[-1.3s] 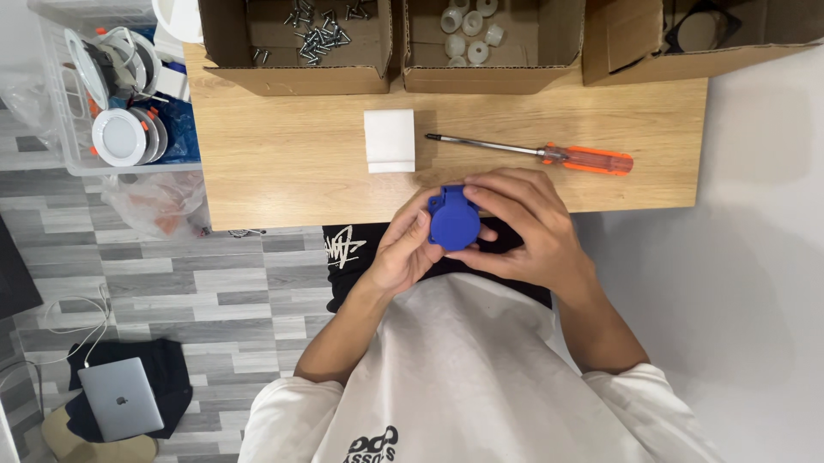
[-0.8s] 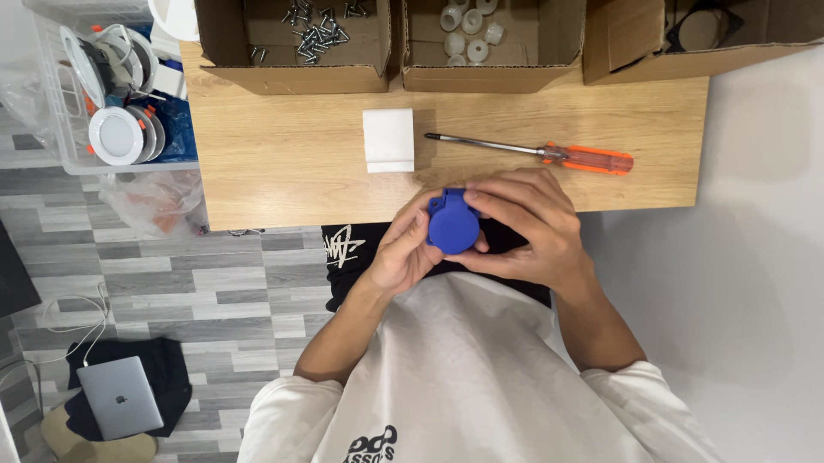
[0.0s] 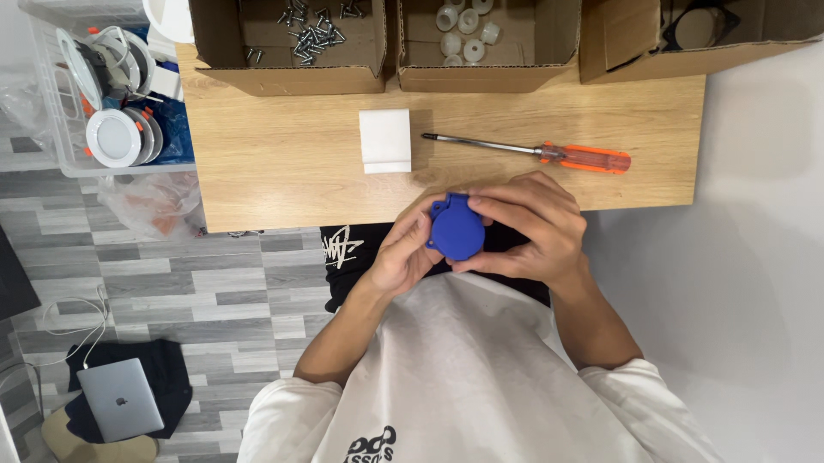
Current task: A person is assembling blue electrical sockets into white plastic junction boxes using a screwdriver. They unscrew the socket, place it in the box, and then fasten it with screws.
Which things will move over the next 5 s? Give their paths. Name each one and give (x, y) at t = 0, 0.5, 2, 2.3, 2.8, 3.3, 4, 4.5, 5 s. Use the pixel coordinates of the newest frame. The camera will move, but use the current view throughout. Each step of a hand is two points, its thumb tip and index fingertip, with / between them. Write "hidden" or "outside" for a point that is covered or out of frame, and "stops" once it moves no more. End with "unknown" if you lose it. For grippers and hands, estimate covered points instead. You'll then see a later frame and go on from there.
blue electrical socket with hinged lid: (456, 229) (463, 232) (464, 239) (458, 246) (458, 251) (455, 249) (455, 248) (454, 247) (449, 239)
left hand: (420, 213)/(450, 193) (432, 221)/(460, 203) (434, 233)/(466, 217) (427, 234)/(456, 216) (426, 235)/(460, 221) (428, 232)/(460, 219) (428, 231)/(459, 215) (430, 230)/(464, 211) (453, 273)/(448, 201)
right hand: (444, 260)/(468, 203) (479, 258)/(478, 206) (497, 253)/(477, 206) (460, 292)/(470, 205) (455, 288)/(470, 216) (451, 279)/(468, 216) (449, 277)/(466, 215) (449, 275)/(466, 213) (462, 267)/(471, 212)

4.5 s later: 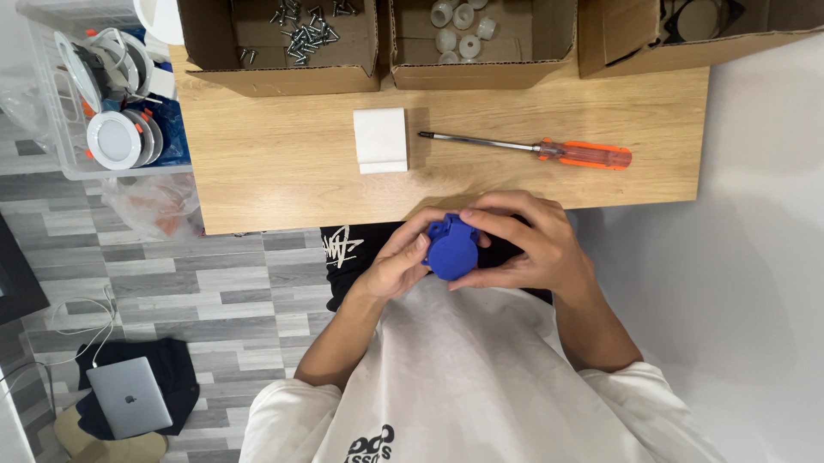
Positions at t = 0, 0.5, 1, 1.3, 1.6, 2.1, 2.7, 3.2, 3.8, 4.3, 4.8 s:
blue electrical socket with hinged lid: (452, 248) (447, 240) (452, 235) (453, 229) (450, 221) (459, 232) (461, 232) (463, 228) (459, 232) stops
left hand: (428, 231)/(463, 211) (451, 274)/(446, 201) (461, 267)/(442, 194) (452, 257)/(438, 191) (455, 247)/(439, 202) (458, 240)/(457, 221) (451, 255)/(441, 197) (454, 257)/(441, 204) stops
right hand: (446, 276)/(463, 215) (461, 268)/(468, 213) (475, 242)/(478, 211) (480, 243)/(484, 212) (487, 233)/(475, 186) (472, 263)/(479, 204) (469, 258)/(482, 211) (475, 248)/(485, 202) (475, 254)/(490, 209) (477, 248)/(480, 205) (473, 257)/(476, 196)

